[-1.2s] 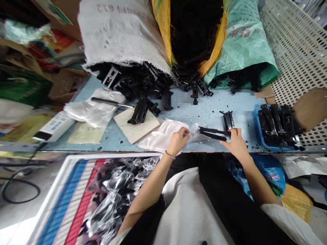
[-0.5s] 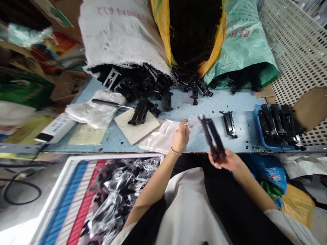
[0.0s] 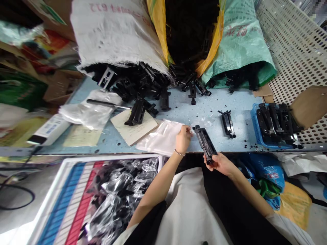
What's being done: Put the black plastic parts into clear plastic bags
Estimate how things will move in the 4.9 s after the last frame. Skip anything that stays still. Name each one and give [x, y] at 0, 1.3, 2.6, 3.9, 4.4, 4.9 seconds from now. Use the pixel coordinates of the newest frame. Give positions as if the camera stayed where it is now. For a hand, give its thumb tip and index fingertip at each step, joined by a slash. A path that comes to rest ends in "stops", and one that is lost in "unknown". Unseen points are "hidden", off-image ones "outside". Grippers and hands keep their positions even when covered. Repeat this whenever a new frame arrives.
black plastic part: [206, 144] [200, 143] [190, 137] hidden hidden hidden
black plastic part: [227, 124] [227, 124] [227, 124] hidden [204, 125] [178, 122]
clear plastic bag: [198, 127] [203, 128] [188, 133] hidden hidden hidden
left hand: [187, 132]/[190, 129] [188, 137]/[191, 125] [194, 147]/[198, 137] [180, 135]/[178, 136] [178, 140]/[176, 139] [172, 138]/[173, 139]
right hand: [212, 155]/[204, 157] [212, 153]/[205, 155] [197, 153]/[191, 143] unknown

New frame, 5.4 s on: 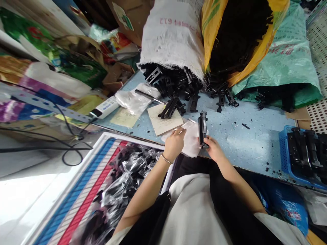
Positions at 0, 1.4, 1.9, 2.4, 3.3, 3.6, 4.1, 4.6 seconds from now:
black plastic part: [203, 129] [200, 140] [173, 157] hidden hidden hidden hidden hidden
black plastic part: [221, 101] [221, 101] [221, 101] [221, 101] [224, 126] [226, 138] [223, 136] [212, 124]
clear plastic bag: [190, 137] [198, 136] [180, 154] [75, 227] hidden hidden hidden hidden
left hand: [179, 137]/[187, 133] [188, 153]/[200, 144] [167, 161]/[172, 156] [111, 194]/[107, 195] unknown
right hand: [205, 139]/[205, 140] [205, 143]/[203, 147] [197, 146]/[193, 145] [189, 150]/[185, 144] [233, 140]/[231, 136] [238, 130]/[237, 122] [236, 128]/[231, 135] [221, 134]/[221, 141]

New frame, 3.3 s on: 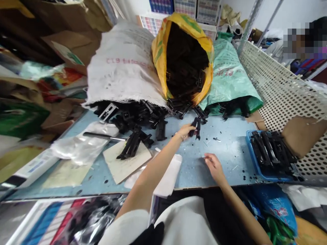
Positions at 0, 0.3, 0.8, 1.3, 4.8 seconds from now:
black plastic part: [195, 148] [197, 161] [193, 160] [182, 150] [210, 141]
black plastic part: [201, 116] [201, 116] [201, 116] [201, 116] [192, 169]
right hand: [207, 159]/[205, 154] [206, 150]/[205, 141] [202, 150]/[201, 158] [191, 159]/[193, 166] [190, 176]/[191, 175]

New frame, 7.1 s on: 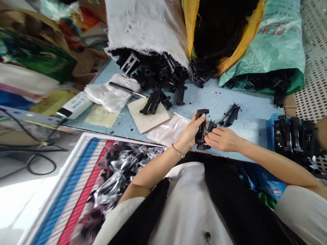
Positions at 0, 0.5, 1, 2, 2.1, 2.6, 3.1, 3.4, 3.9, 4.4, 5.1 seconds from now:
black plastic part: [230, 116] [234, 114] [225, 138] [242, 136] stops
black plastic part: [201, 128] [199, 128] [209, 135] hidden hidden hidden hidden hidden hidden hidden [223, 131]
black plastic part: [152, 102] [152, 102] [152, 102] [209, 123] [210, 124] [202, 118] [201, 120] [206, 131] [214, 132] stops
black plastic part: [180, 94] [180, 94] [180, 94] [180, 94] [180, 94] [180, 94] [180, 94] [180, 94] [190, 90] [216, 124] [201, 128]
left hand: [206, 113]/[204, 114] [205, 120]/[200, 112] [211, 126]/[206, 114] [213, 132]/[209, 113] [215, 134]/[211, 114] [207, 123]/[200, 110] [202, 123]/[198, 113] [206, 129]/[205, 122] [186, 101]/[185, 93] [212, 137]/[213, 113] [201, 127]/[198, 119]
right hand: [206, 141]/[207, 143] [221, 117]/[221, 113] [226, 145]/[223, 137] [217, 120]/[219, 111] [216, 121]/[216, 119] [204, 142]/[204, 141] [205, 140]/[205, 141] [217, 131]/[218, 121] [224, 127]/[222, 121] [222, 121]/[221, 122] [208, 138]/[210, 137]

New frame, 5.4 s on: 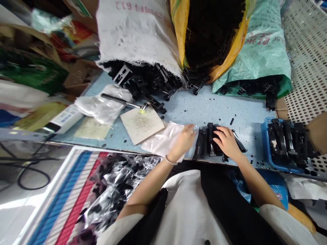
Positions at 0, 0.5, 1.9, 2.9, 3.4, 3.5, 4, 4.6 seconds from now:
black plastic part: [211, 140] [211, 140] [211, 140] [211, 140] [205, 137] [201, 140] [199, 145] [185, 155]
black plastic part: [201, 143] [202, 140] [184, 133] [158, 156] hidden hidden hidden hidden
clear plastic bag: hidden hidden [174, 142] [162, 151] hidden hidden hidden hidden
left hand: [192, 130]/[195, 124] [204, 148]/[200, 132] [168, 145]/[173, 145] [161, 165]/[162, 154] [107, 196]/[111, 184] [111, 186]/[115, 178] [181, 144]/[179, 148] [174, 156]/[183, 144]
right hand: [215, 137]/[212, 132] [224, 141]/[226, 132] [185, 143]/[184, 141] [179, 172]/[173, 162] [205, 149]/[209, 141] [202, 152]/[206, 144] [204, 154]/[205, 157] [192, 157]/[195, 160]

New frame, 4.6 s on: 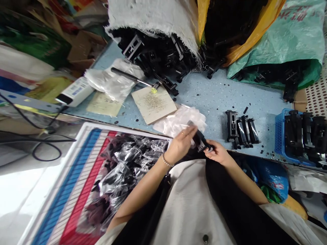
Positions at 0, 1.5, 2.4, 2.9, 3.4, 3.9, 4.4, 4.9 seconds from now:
black plastic part: [232, 127] [232, 127] [234, 125] [231, 137] [225, 135] [208, 128] [191, 142] hidden
clear plastic bag: hidden [192, 126] [203, 133] [210, 136] [212, 127] [203, 125] [188, 139] hidden
left hand: [189, 139]/[199, 128] [147, 156]/[146, 155] [193, 131]/[202, 130] [203, 135]/[211, 122] [205, 146]/[215, 132] [202, 132]/[200, 124] [171, 146]/[171, 141] [117, 182]/[105, 193]
right hand: [206, 141]/[208, 145] [196, 135]/[195, 136] [231, 129]/[233, 119] [226, 147]/[227, 132] [222, 130]/[219, 136] [210, 141]/[209, 142] [199, 153]/[196, 154] [241, 137]/[241, 131]

